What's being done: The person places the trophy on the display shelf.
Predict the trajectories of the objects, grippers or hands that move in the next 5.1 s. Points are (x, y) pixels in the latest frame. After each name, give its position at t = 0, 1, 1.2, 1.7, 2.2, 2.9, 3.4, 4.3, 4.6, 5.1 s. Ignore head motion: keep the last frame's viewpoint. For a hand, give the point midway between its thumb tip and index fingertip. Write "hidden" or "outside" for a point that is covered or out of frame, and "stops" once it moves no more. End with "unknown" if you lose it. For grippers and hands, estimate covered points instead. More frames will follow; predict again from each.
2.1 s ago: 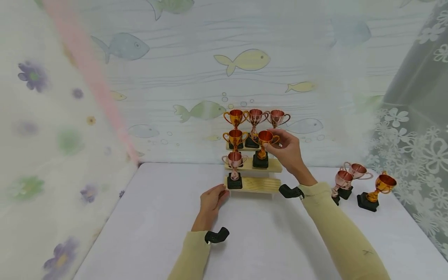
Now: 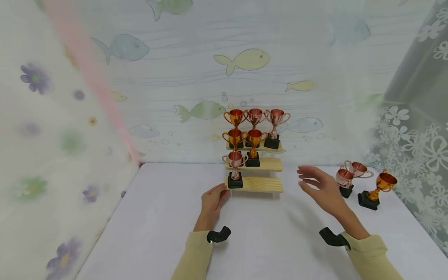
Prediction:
small rose-pink trophy with black base: (342, 184) (342, 184) (337, 187) (336, 186) (331, 184) (296, 157) (277, 149) stops
right hand: (297, 174) (342, 180) (340, 176) (340, 173) (336, 171) (300, 147) (281, 136) (276, 137) (277, 138) (282, 145)

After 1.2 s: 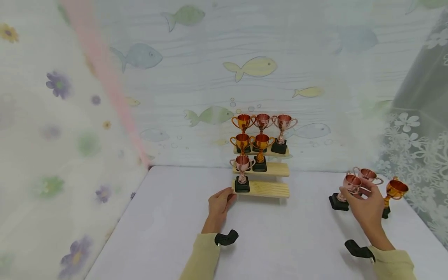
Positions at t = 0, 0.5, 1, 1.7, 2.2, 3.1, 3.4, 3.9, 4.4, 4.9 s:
small rose-pink trophy with black base: (346, 192) (345, 191) (340, 190) (304, 161) (284, 153) stops
right hand: (348, 182) (348, 178) (345, 177) (307, 152) (288, 141) (283, 142) (284, 142) (289, 150) (305, 173) (359, 164)

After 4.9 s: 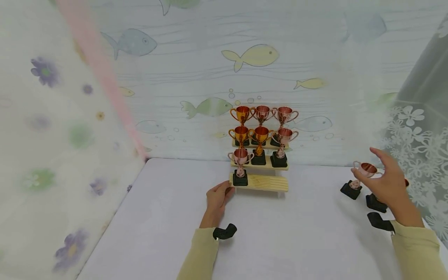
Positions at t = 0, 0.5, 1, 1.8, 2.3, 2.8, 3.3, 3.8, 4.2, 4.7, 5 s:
small rose-pink trophy with black base: (358, 181) (358, 181) (357, 181) (351, 180) (340, 178) (327, 172) (298, 171) (273, 172) (264, 170) (260, 169) (260, 169)
right hand: (360, 159) (359, 160) (360, 168) (349, 170) (344, 166) (331, 161) (301, 161) (275, 163) (266, 161) (260, 159) (259, 157)

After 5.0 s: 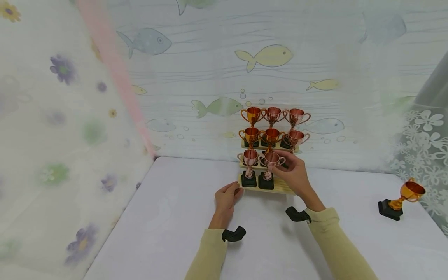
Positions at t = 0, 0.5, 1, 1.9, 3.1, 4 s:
small gold trophy with black base: (401, 200) (401, 200) (401, 200) (402, 200) (353, 197) (300, 180)
right hand: (269, 159) (286, 171) (362, 186) (411, 184) (354, 185) (302, 167)

